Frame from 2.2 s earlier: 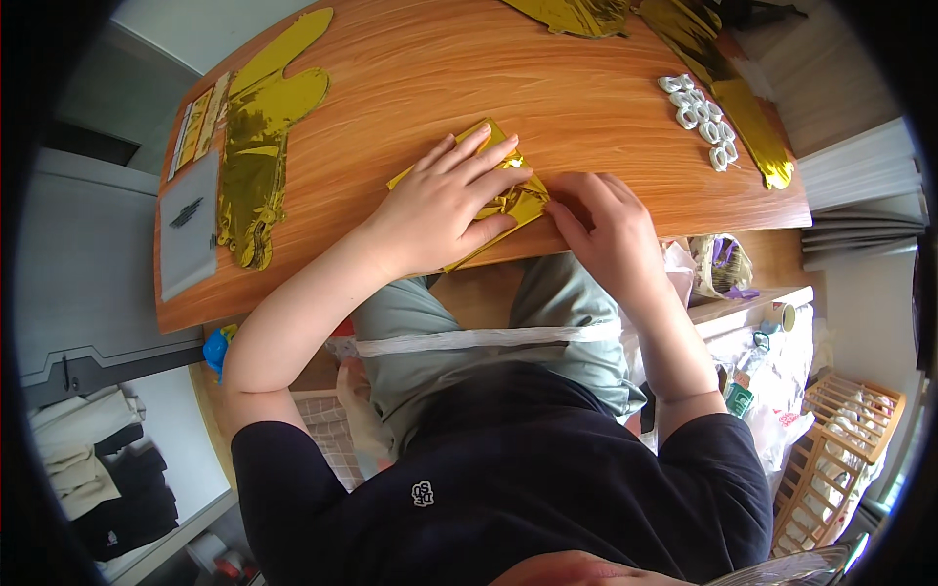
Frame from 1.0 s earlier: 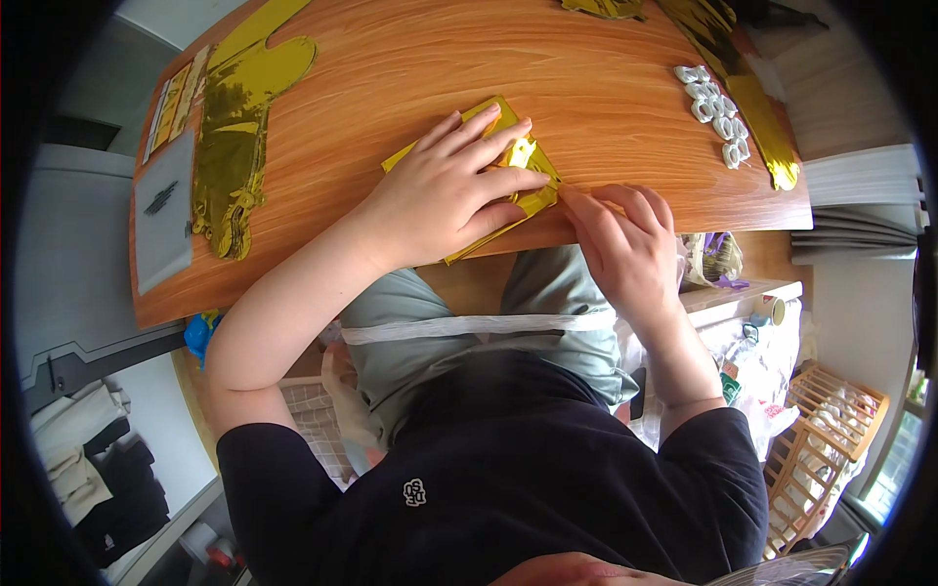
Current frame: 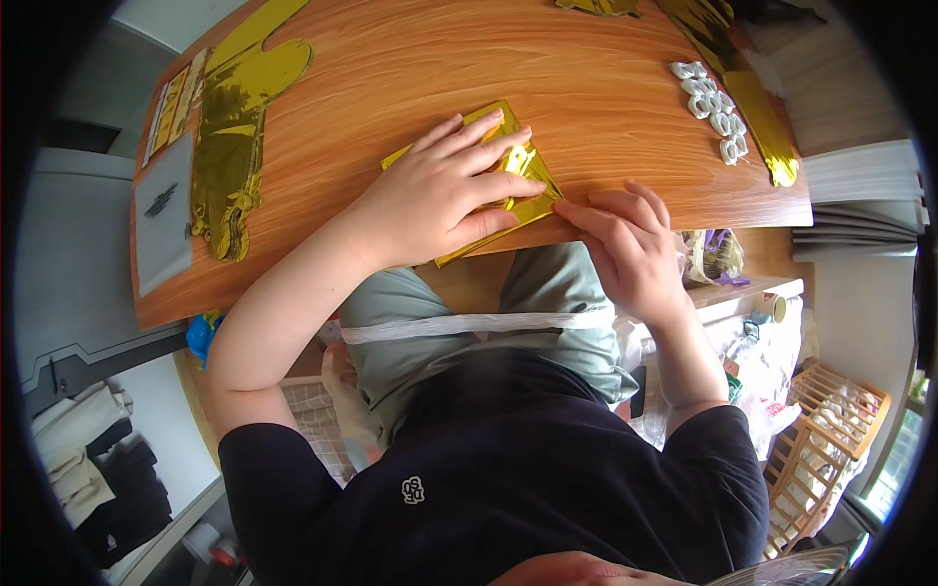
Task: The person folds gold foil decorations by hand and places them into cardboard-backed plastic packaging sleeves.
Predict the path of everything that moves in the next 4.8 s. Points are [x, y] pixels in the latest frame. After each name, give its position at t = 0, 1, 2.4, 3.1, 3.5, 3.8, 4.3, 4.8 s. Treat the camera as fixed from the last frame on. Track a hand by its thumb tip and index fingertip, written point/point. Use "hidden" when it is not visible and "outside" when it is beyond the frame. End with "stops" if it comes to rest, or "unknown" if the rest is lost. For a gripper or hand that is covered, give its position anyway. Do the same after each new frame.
folded gold foil balloon: [481, 182] [486, 185] hidden [532, 198] stops
cardboard backing card: [173, 108] [173, 108] [173, 108] [171, 96] [154, 104] stops
left hand: [506, 218]/[533, 184] [423, 247]/[429, 215] [211, 94]/[211, 79] [205, 96]/[204, 87] [207, 87]/[204, 88] [241, 98]/[223, 114] [240, 90]/[233, 95] [211, 105]/[200, 106]
right hand: [586, 233]/[576, 209] [540, 234]/[493, 195] unknown

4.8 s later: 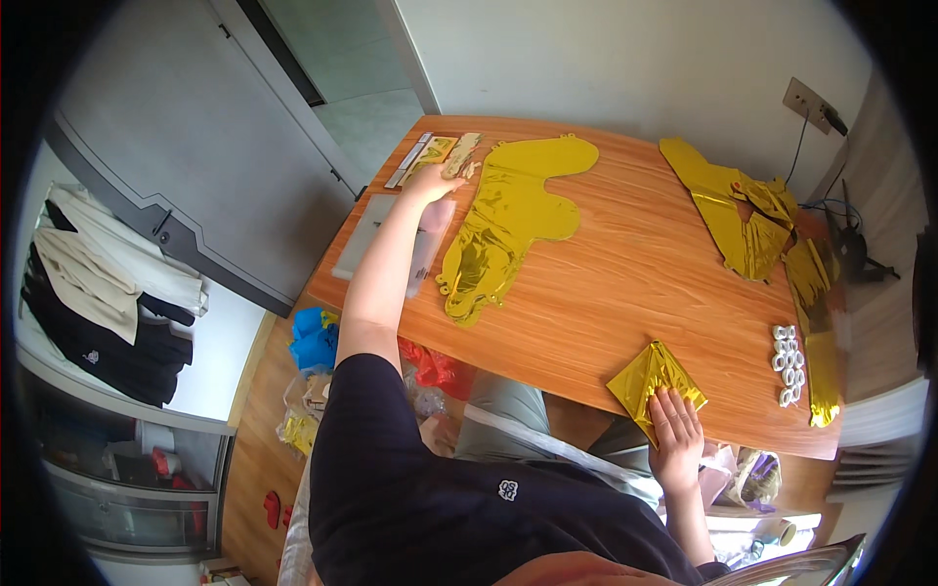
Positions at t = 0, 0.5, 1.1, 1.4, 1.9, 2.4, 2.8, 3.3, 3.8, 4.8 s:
folded gold foil balloon: [658, 391] [657, 392] [653, 391] [660, 389] [745, 419] [790, 472] [787, 475] [778, 466] [715, 404] [706, 370]
cardboard backing card: [437, 152] [439, 151] [448, 159] [512, 141] [672, 355] [713, 398] [679, 365] stops
small white ribbon roll: [786, 397] [786, 397] [786, 397] [786, 397] [786, 397] [786, 397] [786, 397] [767, 380] [661, 352] hidden
left hand: [465, 182]/[452, 173] [453, 172]/[457, 161] [440, 145]/[446, 133] [437, 141]/[431, 120] [593, 336]/[608, 316] [693, 426]/[719, 389] [735, 391]/[749, 369] [751, 382]/[754, 374] [640, 378]/[684, 326] [693, 377]/[708, 328]
right hand: [657, 425]/[656, 399] [656, 425]/[655, 399] [653, 423]/[653, 400] [670, 425]/[667, 402] [767, 443]/[754, 420] [789, 497]/[790, 477] [789, 498]/[789, 480] [784, 490]/[783, 470] [736, 425]/[726, 402] [720, 378]/[715, 358]

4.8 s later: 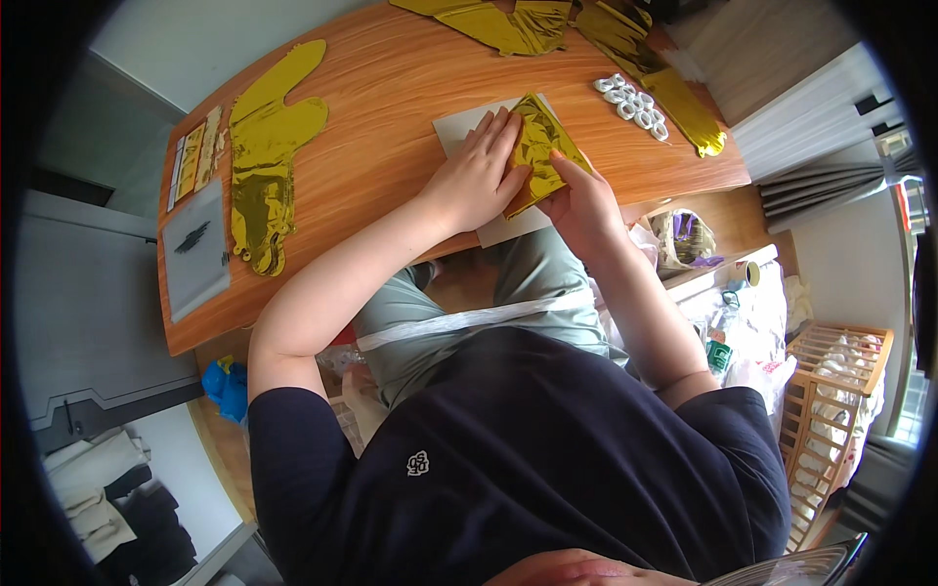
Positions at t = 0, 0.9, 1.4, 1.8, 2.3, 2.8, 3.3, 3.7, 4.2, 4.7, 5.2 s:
folded gold foil balloon: [536, 154] [532, 157] [523, 172] [516, 173] [513, 170] [516, 170] [516, 170] [462, 180] [448, 188] [462, 187] [466, 182]
cardboard backing card: [509, 168] [509, 168] [509, 168] [509, 168] [509, 168] [509, 168] [514, 173] [467, 182] [447, 186] stops
left hand: [527, 167]/[513, 115] [529, 171]/[518, 121] [528, 189]/[509, 130] [518, 216]/[496, 132] [507, 230]/[527, 174] [509, 202]/[511, 152] [507, 205]/[506, 152] [452, 201]/[453, 156] [459, 214]/[443, 155] [471, 213]/[449, 155] [477, 208]/[472, 155]
right hand: [556, 151]/[541, 138] [565, 148]/[566, 120] [521, 164]/[511, 115] [520, 188]/[512, 122] [525, 216]/[513, 125] [526, 217]/[513, 125] unknown

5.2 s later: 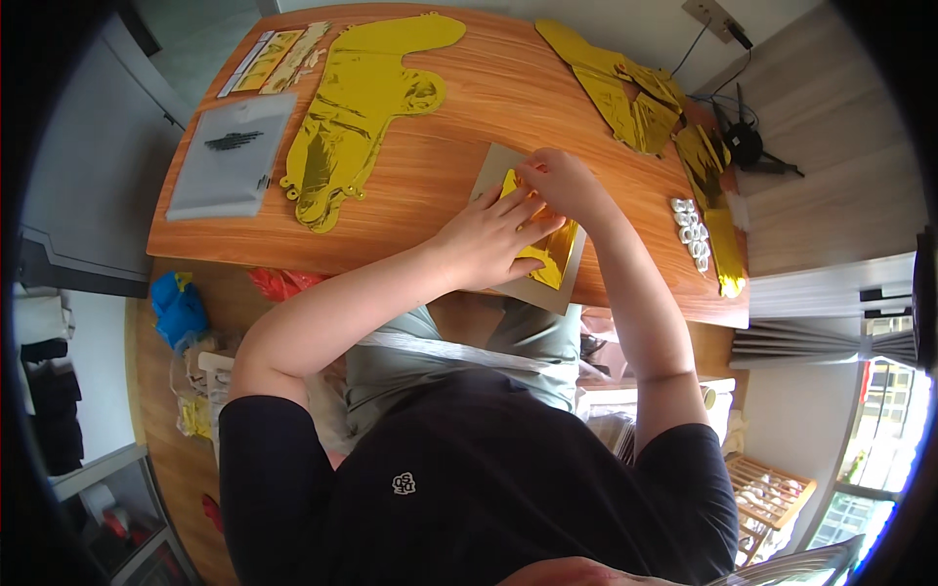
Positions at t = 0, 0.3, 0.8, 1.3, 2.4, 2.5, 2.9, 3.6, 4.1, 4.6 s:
folded gold foil balloon: [538, 234] [542, 234] [540, 236] [538, 237] [528, 230] [524, 231] [525, 228] stops
left hand: [539, 263]/[557, 214] [540, 268]/[558, 224] [536, 266]/[561, 224] [534, 267]/[559, 226] [515, 235]/[542, 198] [509, 232]/[536, 186] [482, 250]/[524, 179] [479, 254]/[516, 164] [462, 255]/[509, 190] [415, 191]/[431, 129]
right hand: [519, 171]/[525, 171] [516, 170]/[523, 173] [516, 173]/[524, 177] [513, 177]/[516, 181] [520, 262]/[554, 204] [517, 267]/[554, 205] [517, 269]/[556, 204] [488, 250]/[531, 186] [483, 259]/[533, 188] [478, 266]/[531, 185]

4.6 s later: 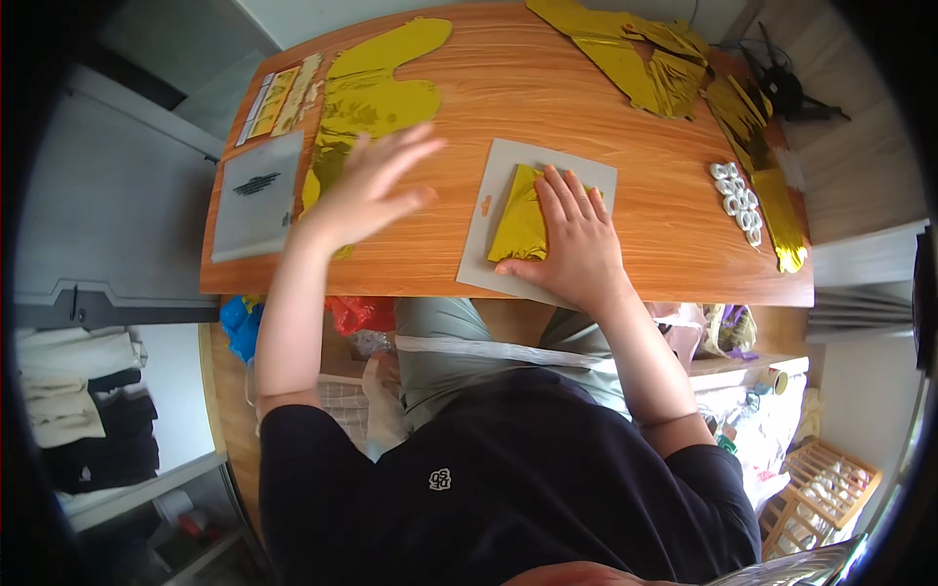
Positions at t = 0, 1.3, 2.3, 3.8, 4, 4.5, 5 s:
folded gold foil balloon: [539, 220] [533, 216] [571, 229] hidden [564, 232] [541, 232] [521, 237]
cardboard backing card: [538, 223] [534, 221] [570, 237] hidden [561, 237] [539, 237] [524, 239]
clear plastic sleeve: [256, 195] [255, 208] [399, 221] [446, 217] [448, 215] [454, 220] [459, 224]
left hand: [421, 206]/[425, 142] [230, 209]/[227, 202] [439, 246]/[460, 205] [519, 220]/[506, 164] [513, 215]/[510, 166] [508, 223]/[508, 162] [512, 244]/[513, 171]
right hand: [499, 271]/[543, 177] [508, 259]/[548, 174] [541, 275]/[583, 187] unknown

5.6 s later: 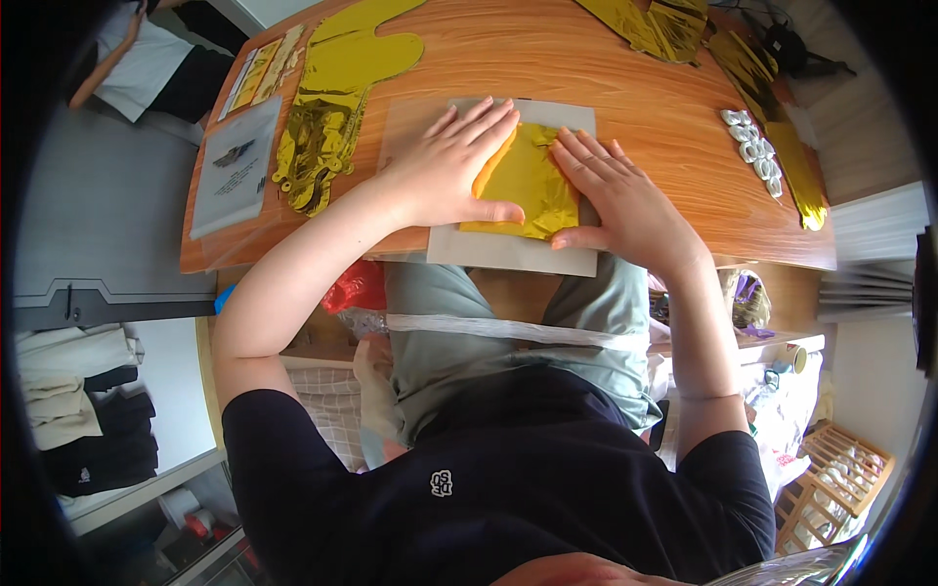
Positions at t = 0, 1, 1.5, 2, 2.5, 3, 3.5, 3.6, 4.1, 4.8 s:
folded gold foil balloon: [522, 182] [487, 175] [473, 175] [468, 180] [466, 181] [456, 178] [477, 204] [478, 195] [491, 209] [503, 217]
cardboard backing card: [516, 186] [472, 181] [465, 183] [458, 188] [453, 189] [443, 187] [471, 208] [473, 199] [484, 212] [497, 218]
clear plastic sleeve: [462, 179] [461, 178] [461, 181] [458, 186] [456, 189] [447, 187] [472, 211] [474, 203] [485, 219] [496, 223]
left hand: [511, 220]/[514, 112] [499, 213]/[505, 114] [497, 214]/[504, 115] [495, 221]/[504, 119] [508, 226]/[510, 127] [491, 225]/[507, 133] [475, 273]/[545, 167] [479, 268]/[534, 155] [508, 367]/[521, 342] [490, 298]/[506, 282]
right hand: [553, 245]/[558, 142] [530, 209]/[527, 163] [525, 217]/[513, 180] [530, 222]/[521, 181] [525, 251]/[520, 203] [522, 249]/[512, 206] [538, 254]/[524, 214] [546, 257]/[534, 214] [535, 288]/[524, 241] [528, 301]/[529, 249]

